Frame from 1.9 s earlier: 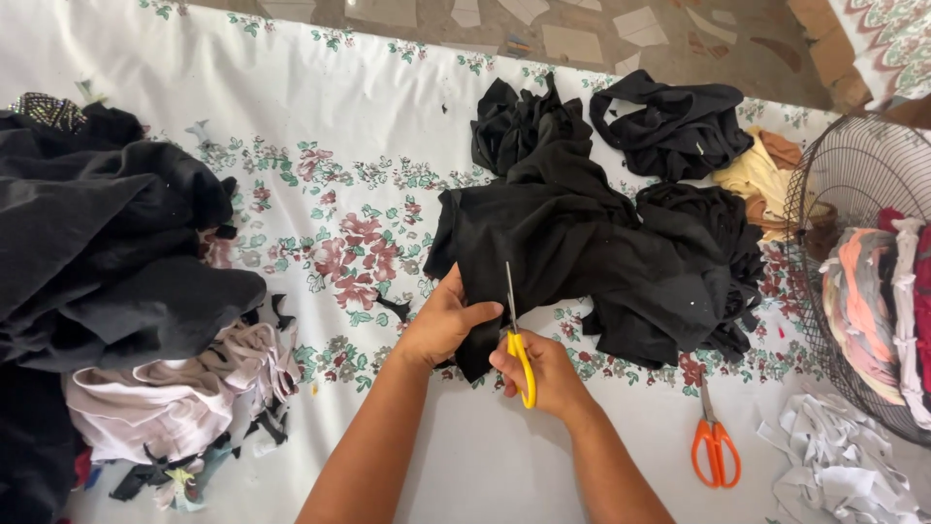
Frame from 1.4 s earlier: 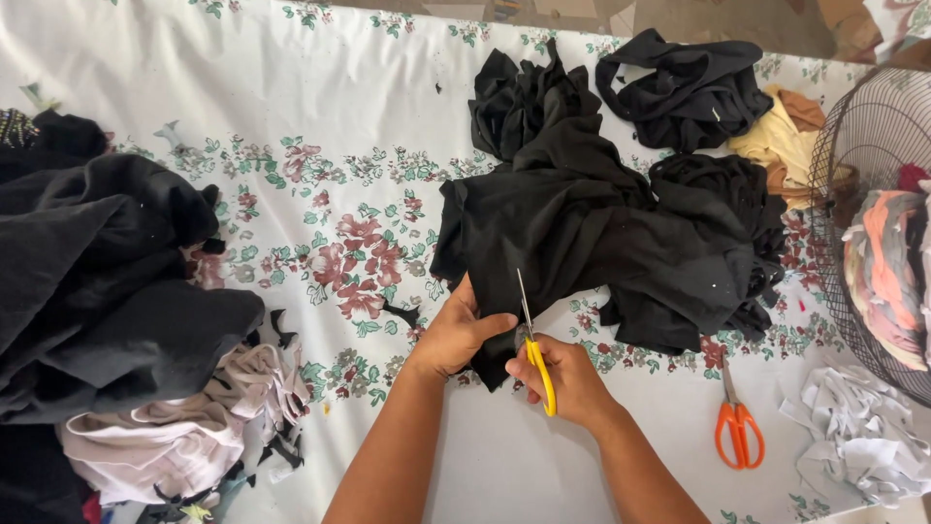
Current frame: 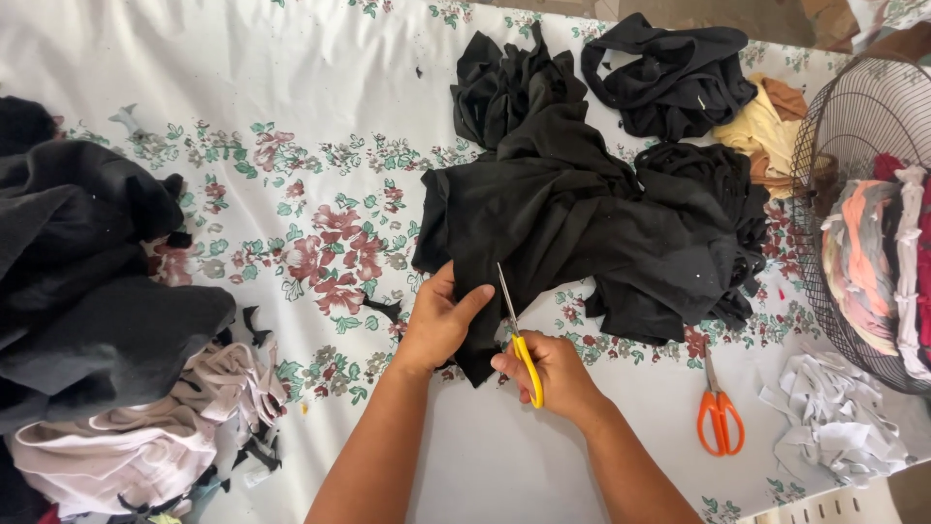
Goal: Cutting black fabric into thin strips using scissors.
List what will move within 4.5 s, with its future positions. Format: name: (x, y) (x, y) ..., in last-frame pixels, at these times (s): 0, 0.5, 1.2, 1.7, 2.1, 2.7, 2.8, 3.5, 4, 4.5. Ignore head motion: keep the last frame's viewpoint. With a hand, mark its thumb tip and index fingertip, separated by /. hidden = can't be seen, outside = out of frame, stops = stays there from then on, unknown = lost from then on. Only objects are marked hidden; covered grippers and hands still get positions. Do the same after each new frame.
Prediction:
yellow-handled scissors: (516, 336) (521, 331) (519, 330) (524, 327) (522, 329) (523, 327) (521, 330) (522, 329) (520, 323) (525, 316)
left hand: (488, 289)/(488, 256) (501, 309)/(496, 259) (492, 286)/(489, 261) (500, 308)/(484, 241) (502, 313)/(496, 255) (505, 323)/(491, 245) (506, 304)/(493, 251) (503, 298)/(497, 259) (496, 298)/(479, 241) (506, 316)/(491, 241)
right hand: (493, 359)/(514, 371) (496, 352)/(515, 364) (494, 351)/(513, 366) (497, 347)/(509, 355) (496, 350)/(503, 355) (499, 345)/(514, 362) (499, 349)/(514, 366) (499, 348)/(514, 362) (500, 344)/(512, 357) (500, 334)/(516, 353)

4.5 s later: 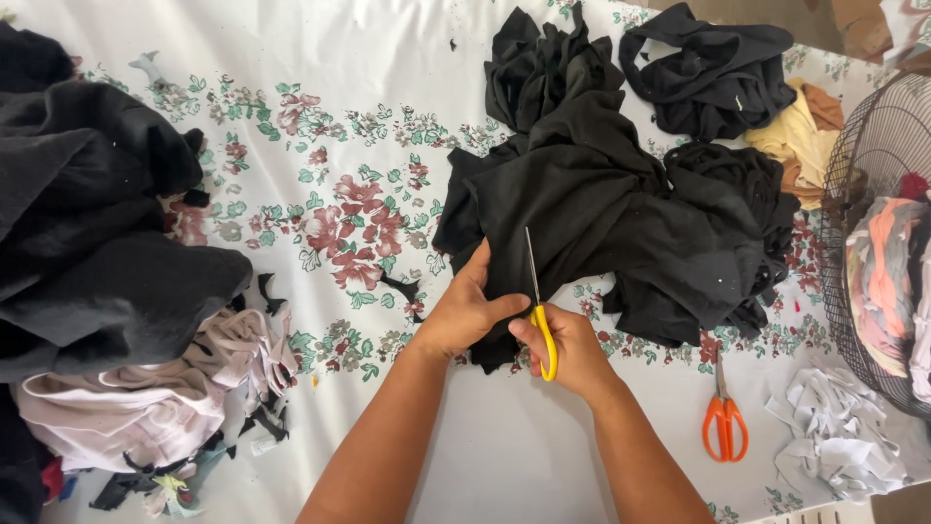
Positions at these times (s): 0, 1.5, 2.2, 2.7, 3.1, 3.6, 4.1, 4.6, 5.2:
yellow-handled scissors: (538, 306) (538, 307) (540, 310) (550, 318) (542, 296) (540, 291) (543, 308) (671, 235) (711, 160)
left hand: (523, 304)/(513, 226) (515, 286)/(505, 221) (513, 277)/(515, 240) (507, 290)/(480, 211) (513, 298)/(480, 217) (519, 310)/(517, 242) (507, 281)/(501, 225) (473, 266)/(477, 256) (483, 257)/(463, 216)
right hand: (512, 322)/(525, 342) (515, 324)/(523, 339) (517, 331)/(529, 345) (532, 333)/(537, 349) (522, 312)/(528, 326) (520, 304)/(532, 325) (524, 325)/(534, 341) (625, 280)/(630, 262) (677, 189)/(695, 170)

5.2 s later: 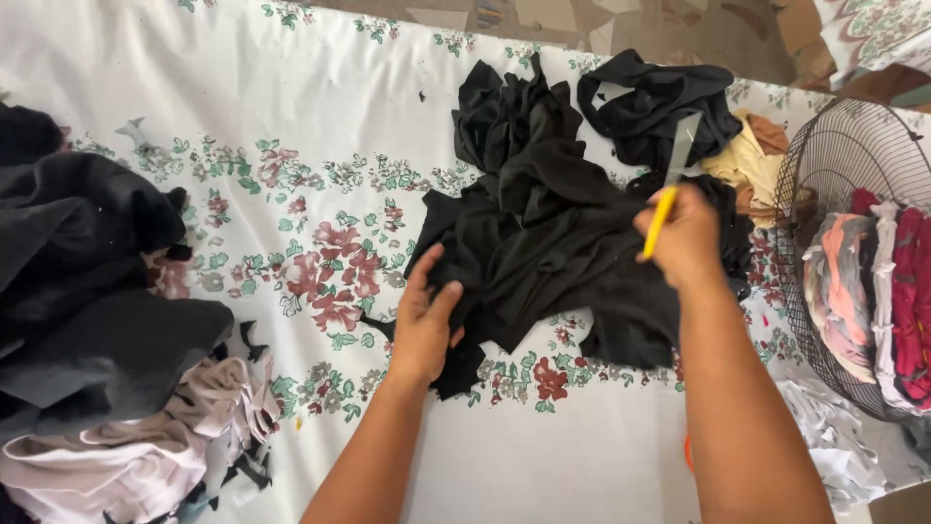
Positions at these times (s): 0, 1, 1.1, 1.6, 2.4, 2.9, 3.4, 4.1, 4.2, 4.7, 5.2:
yellow-handled scissors: (669, 189) (578, 297) (595, 296) (553, 348) (521, 359) (528, 364) (533, 367) (540, 354) (541, 353) (546, 348) (549, 347)
large piece of black fabric: (561, 245) (554, 232) (559, 229) (548, 232) (546, 232) (550, 232) stops
left hand: (461, 296)/(441, 256) (504, 310)/(508, 295) (509, 311)/(513, 298) (472, 288)/(508, 295) (468, 291)/(509, 296) (498, 344)/(509, 312) (512, 350)/(521, 323) (515, 356)/(519, 349) (515, 357)/(521, 351) (517, 368)/(530, 355) (527, 352)/(518, 326)
right hand: (642, 218)/(656, 199) (548, 309)/(567, 271) (562, 301)/(564, 289) (534, 384)/(539, 355) (500, 390)/(511, 381) (504, 387)/(516, 393) (511, 387)/(522, 396) (529, 362)/(526, 392) (526, 364)/(526, 391) (532, 357)/(532, 386) (530, 363)/(541, 387)

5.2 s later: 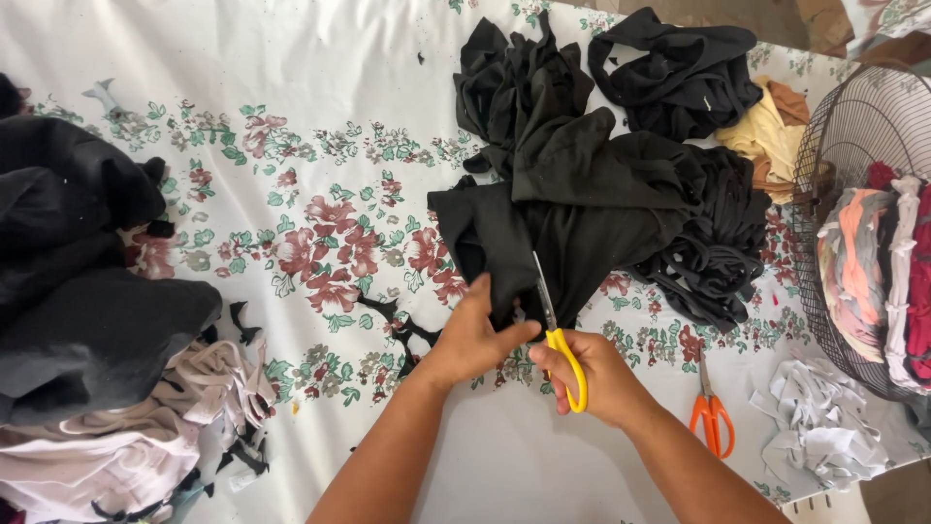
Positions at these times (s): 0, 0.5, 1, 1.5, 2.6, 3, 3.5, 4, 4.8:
yellow-handled scissors: (554, 332) (535, 343) (539, 338) (548, 324) (556, 280) (549, 298) (549, 317) (565, 305) (507, 359)
left hand: (531, 337)/(522, 308) (518, 311)/(517, 307) (524, 313)/(523, 307) (533, 326)/(533, 321) (541, 341)/(520, 342) (482, 264)/(487, 260) (522, 313)/(484, 239) (490, 283)/(482, 264) (451, 265)/(467, 288)
right hand: (534, 348)/(545, 372) (514, 362)/(525, 381) (523, 353)/(526, 377) (531, 336)/(533, 359) (546, 282)/(552, 326) (529, 312)/(550, 339) (530, 329)/(530, 349) (515, 331)/(530, 296) (487, 382)/(491, 387)

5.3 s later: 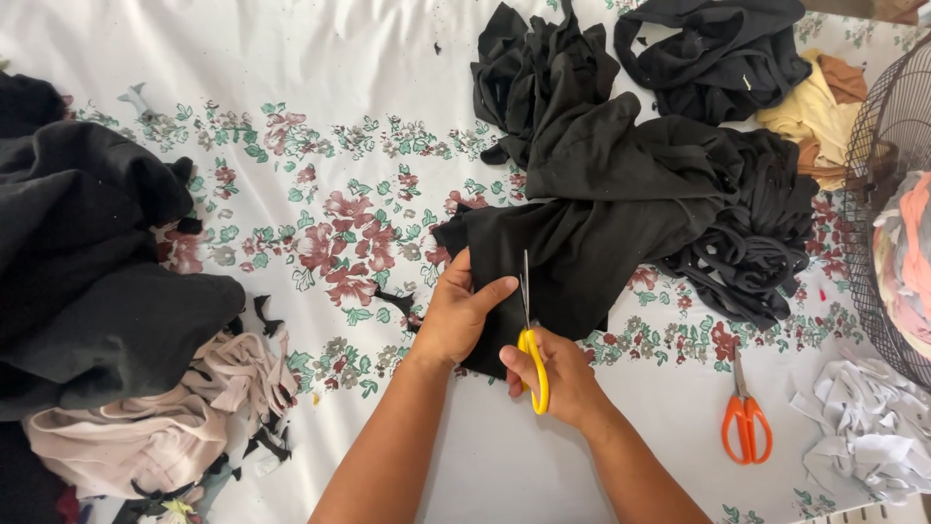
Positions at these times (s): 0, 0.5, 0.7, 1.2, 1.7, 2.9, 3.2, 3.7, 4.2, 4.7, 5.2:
yellow-handled scissors: (528, 332) (531, 320) (531, 320) (539, 342) (539, 335) (536, 324) (534, 307) (528, 326) (521, 338) (510, 330) (502, 312)
left hand: (512, 282)/(508, 246) (518, 288)/(512, 240) (521, 294)/(511, 235) (506, 280)/(508, 255) (514, 301)/(505, 232) (504, 304)/(481, 219) (508, 310)/(484, 221) (504, 267)/(510, 262) (488, 256)/(496, 280) (470, 257)/(483, 272) (460, 254)/(467, 297)
right hand: (504, 349)/(523, 366) (503, 337)/(518, 357) (507, 335)/(517, 354) (515, 360)/(526, 380) (515, 353)/(524, 369) (526, 331)/(525, 364) (518, 312)/(517, 343) (504, 342)/(522, 363) (498, 354)/(510, 373) (489, 347)/(502, 369) (476, 330)/(493, 346)

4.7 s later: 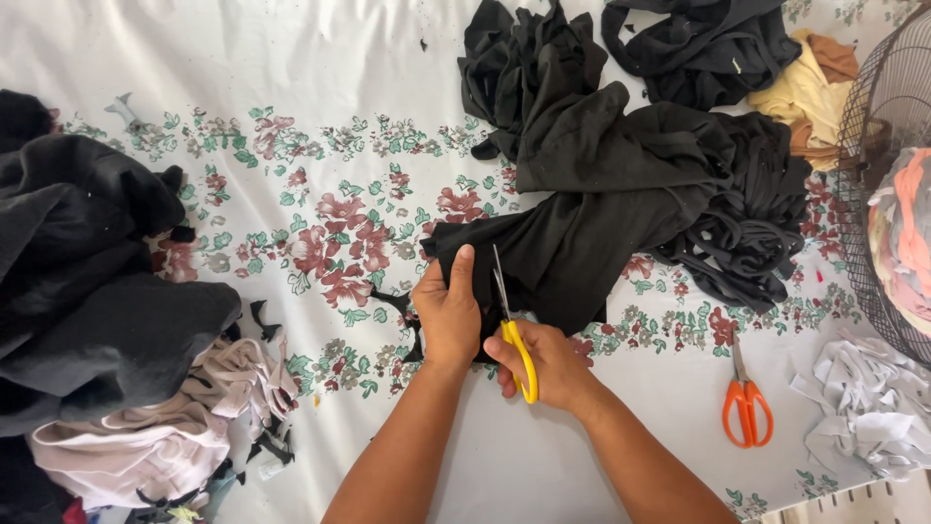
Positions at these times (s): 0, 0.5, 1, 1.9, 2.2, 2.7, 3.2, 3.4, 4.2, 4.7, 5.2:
yellow-handled scissors: (508, 323) (498, 305) (500, 303) (495, 301) (497, 304) (515, 317) (596, 153) (596, 157) (641, 264) (629, 240) (535, 342)
large piece of black fabric: (577, 199) (578, 200) (578, 199) (573, 202) (576, 202) (575, 201) (565, 214) (563, 210) (561, 231) (563, 219) (563, 210)
left hand: (465, 251)/(478, 265) (454, 248)/(464, 292) (454, 245)/(468, 282) (474, 257)/(474, 268) (473, 258)/(476, 260) (462, 255)/(464, 244) (482, 277)/(488, 258) (482, 264)/(483, 257) (515, 291)/(537, 299) (474, 258)/(486, 267) (494, 263)/(486, 219)
right hand: (487, 341)/(501, 362) (473, 324)/(491, 340) (474, 326)/(497, 341) (467, 324)/(494, 339) (470, 324)/(496, 344) (494, 349)/(516, 348) (554, 193)/(611, 137) (580, 188)/(601, 157) (608, 266)/(641, 243) (589, 254)/(634, 204) (521, 386)/(507, 344)

